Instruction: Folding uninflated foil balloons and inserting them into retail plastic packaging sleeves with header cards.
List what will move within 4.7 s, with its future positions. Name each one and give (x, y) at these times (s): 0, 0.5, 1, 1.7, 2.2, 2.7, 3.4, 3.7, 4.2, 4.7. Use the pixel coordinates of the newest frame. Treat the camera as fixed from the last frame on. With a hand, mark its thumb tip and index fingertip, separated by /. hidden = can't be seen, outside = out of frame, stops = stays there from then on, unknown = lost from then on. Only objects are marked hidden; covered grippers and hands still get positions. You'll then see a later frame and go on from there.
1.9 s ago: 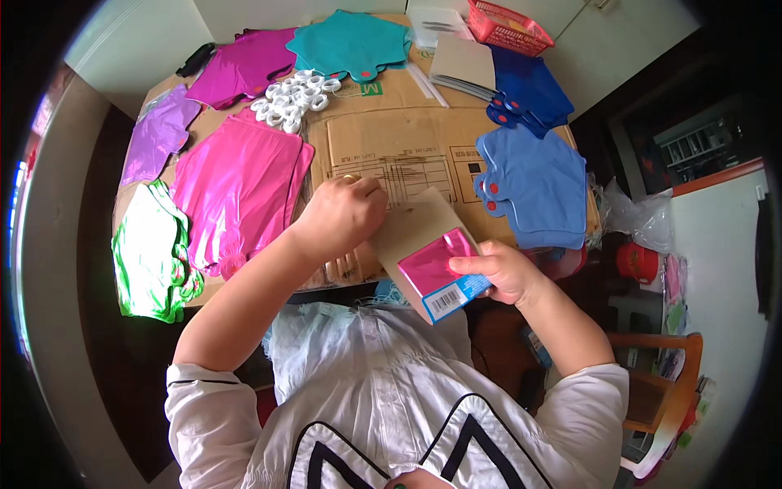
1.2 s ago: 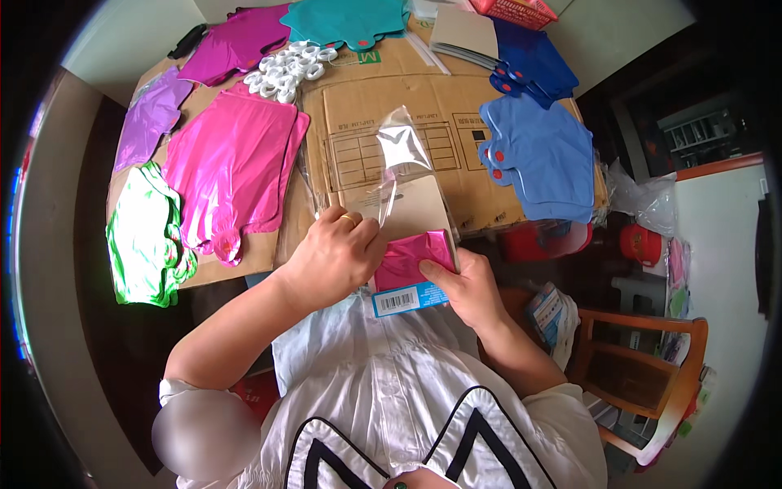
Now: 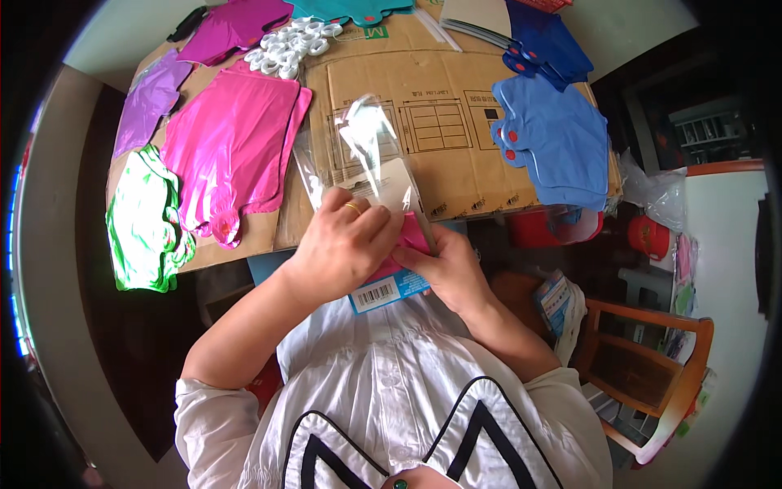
header card with folded pink balloon: (389, 235) (377, 236) (372, 231) (367, 208) (358, 193) (348, 195) (381, 219) (378, 214) (372, 203) (380, 201)
clear plastic sleeve: (369, 153) (369, 197) (359, 176) (364, 190) (353, 179) (342, 181) (380, 206) (378, 204) (372, 200) (379, 198)
left hand: (379, 242)/(393, 212) (342, 255)/(351, 233) (364, 259)/(368, 248) (335, 243)/(370, 238) (360, 249)/(378, 236) (339, 250)/(348, 246) (345, 266)/(354, 267) (341, 260)/(352, 266) (338, 253)/(348, 257) (359, 260)/(367, 258)
right hand: (396, 252)/(401, 247) (398, 247)/(400, 247) (406, 254)/(436, 239) (409, 254)/(394, 238) (392, 244)/(379, 216) (382, 247)/(359, 222) (414, 252)/(415, 254) (416, 245)/(416, 250) (409, 252)/(406, 260) (422, 257)/(415, 253)

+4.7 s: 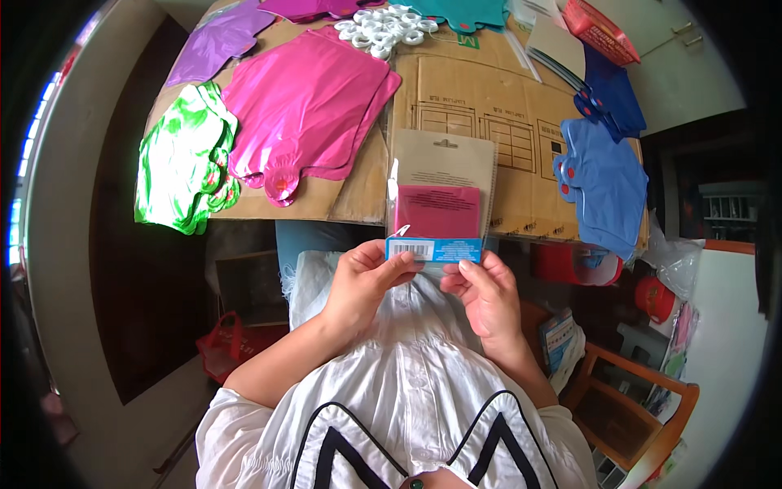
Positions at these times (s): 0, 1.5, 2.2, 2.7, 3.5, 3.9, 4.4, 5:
header card with folded pink balloon: (440, 198) (440, 198) (431, 199) (438, 196) (433, 201) (436, 200) (443, 180) (434, 202)
left hand: (408, 250)/(414, 250) (409, 259)/(414, 250) (409, 131)/(409, 134) (419, 132)/(417, 137) (411, 133)/(404, 147) (417, 135)/(420, 144) (436, 259)/(432, 213) (412, 258)/(413, 249)
right hand: (466, 261)/(460, 256) (461, 256)/(452, 250) (466, 250)/(462, 245) (467, 252)/(464, 241) (456, 257)/(456, 247) (463, 252)/(464, 244) (469, 242)/(463, 235) (464, 262)/(446, 262)

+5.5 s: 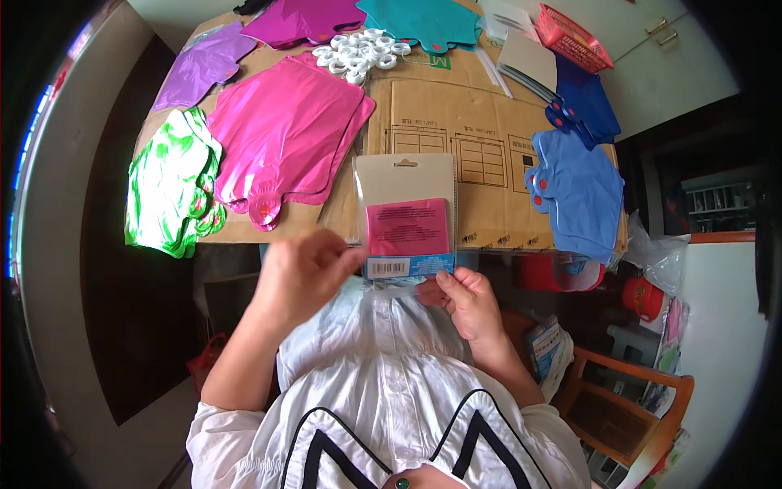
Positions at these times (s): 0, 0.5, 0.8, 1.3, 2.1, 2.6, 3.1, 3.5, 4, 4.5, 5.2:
header card with folded pink balloon: (407, 216) (428, 241) (397, 225) (386, 237) (373, 241) (369, 240) (403, 216) (395, 222) (413, 216) (412, 176) (407, 175)
clear plastic sleeve: (407, 219) (428, 241) (397, 228) (386, 240) (373, 243) (369, 242) (403, 218) (395, 225) (413, 216) (412, 176) (407, 178)
left hand: (356, 261)/(342, 246) (415, 229)/(406, 204) (376, 218)/(350, 187) (393, 232)/(371, 219) (381, 221)/(364, 218) (362, 219)/(342, 222) (357, 155)/(378, 161) (373, 245)/(379, 220) (428, 241)/(425, 178) (415, 224)/(431, 182) (416, 235)/(417, 201)
right hand: (442, 271)/(427, 276) (446, 281)/(432, 272) (445, 283)/(434, 250) (441, 277)/(431, 280) (421, 280)/(415, 268) (422, 281)/(412, 279) (436, 268)/(422, 257) (433, 270)/(417, 264) (429, 260)/(415, 260) (442, 229)/(431, 248) (503, 91)/(511, 97)

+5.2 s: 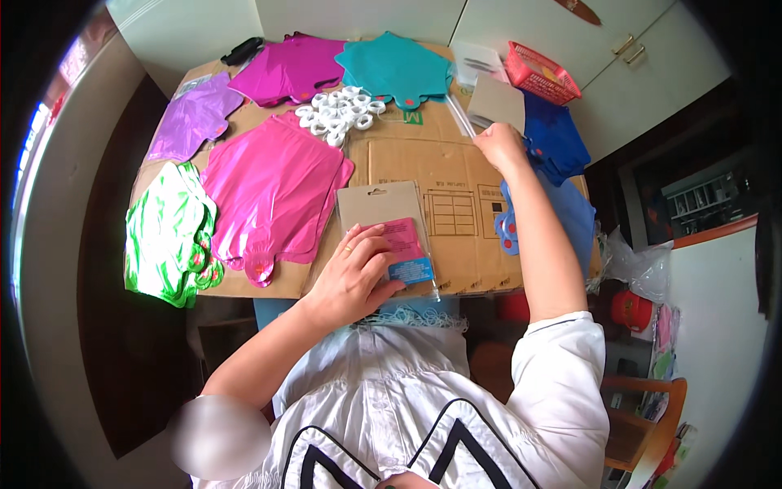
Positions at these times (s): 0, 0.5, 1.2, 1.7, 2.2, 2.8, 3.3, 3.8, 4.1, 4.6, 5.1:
white plastic straw: (461, 117) (445, 303) (427, 237) (422, 226) (428, 232) (428, 232) (428, 232) (417, 240) (414, 242) (411, 237) (408, 232)
left hand: (397, 286)/(396, 256) (396, 281)/(399, 272) (410, 281)/(412, 272) (402, 285)/(410, 275) (400, 286)/(416, 279) (397, 289)/(415, 281) (401, 289)/(415, 282) (377, 296)/(386, 289) (348, 331)/(356, 290) (349, 287)/(356, 277) (374, 303)/(398, 266)
right hand: (475, 138)/(483, 143) (482, 323)/(484, 316) (442, 275)/(444, 272) (451, 261)/(469, 254) (455, 293)/(458, 283) (451, 294)/(457, 287) (439, 332)/(445, 331) (431, 271)/(434, 252) (468, 338)/(464, 319) (412, 283)/(433, 285) (415, 276)/(446, 281)

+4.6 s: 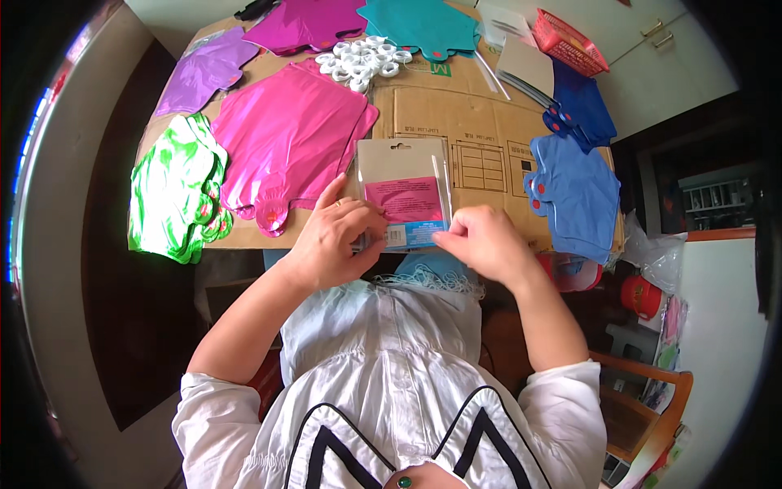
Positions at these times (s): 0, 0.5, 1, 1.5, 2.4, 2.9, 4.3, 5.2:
header card with folded pink balloon: (404, 194) (400, 190) (454, 242) hidden hidden hidden hidden hidden
clear plastic sleeve: (404, 194) (400, 190) (454, 242) hidden hidden hidden hidden hidden
pink foil balloon: (288, 137) (288, 137) (288, 137) (288, 137) (276, 129) (273, 118) (348, 122) (348, 122)
left hand: (370, 239)/(379, 227) (396, 258)/(424, 218) (412, 304)/(439, 290) (272, 214)/(273, 197) (241, 211)/(236, 202) (258, 210)/(253, 195) (195, 218)/(184, 209) (184, 216)/(179, 207)
right hand: (438, 237)/(459, 241) (440, 231)/(473, 238) (474, 299)/(466, 299) (584, 265)/(587, 266) (275, 175)/(285, 171) (278, 160)/(284, 161) (355, 146)/(359, 135) (197, 182)/(208, 177)

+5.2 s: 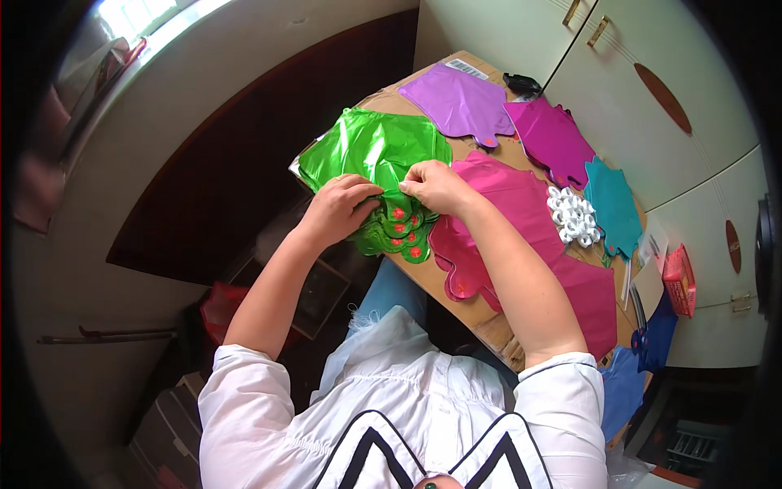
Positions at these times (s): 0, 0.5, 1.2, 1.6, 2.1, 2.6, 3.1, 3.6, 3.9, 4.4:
green foil balloon: (373, 152) (376, 147) (501, 12) (474, 86) (474, 90) (485, 90) (488, 77) (586, 47) (546, 115) (543, 124)
light purple foil balloon: (459, 103) (459, 103) (459, 103) (459, 103) (459, 103) (440, 93) (452, 85) (589, 67) (578, 131) (583, 142)
left hand: (376, 205)/(379, 194) (380, 196)/(380, 187) (404, 187)/(408, 172) (468, 149)/(483, 141) (476, 142)/(481, 138) (481, 130)/(478, 129) (472, 139)/(483, 126) (492, 141)/(499, 128) (541, 178)/(552, 176) (550, 181)/(555, 178)
right hand: (402, 187)/(411, 191) (401, 174)/(405, 169) (569, 27)/(566, 19) (493, 119)/(488, 112) (492, 124)/(492, 124) (494, 127)/(490, 124) (493, 95)/(493, 97) (629, 95)/(629, 94) (569, 155)/(569, 153) (564, 163)/(565, 163)

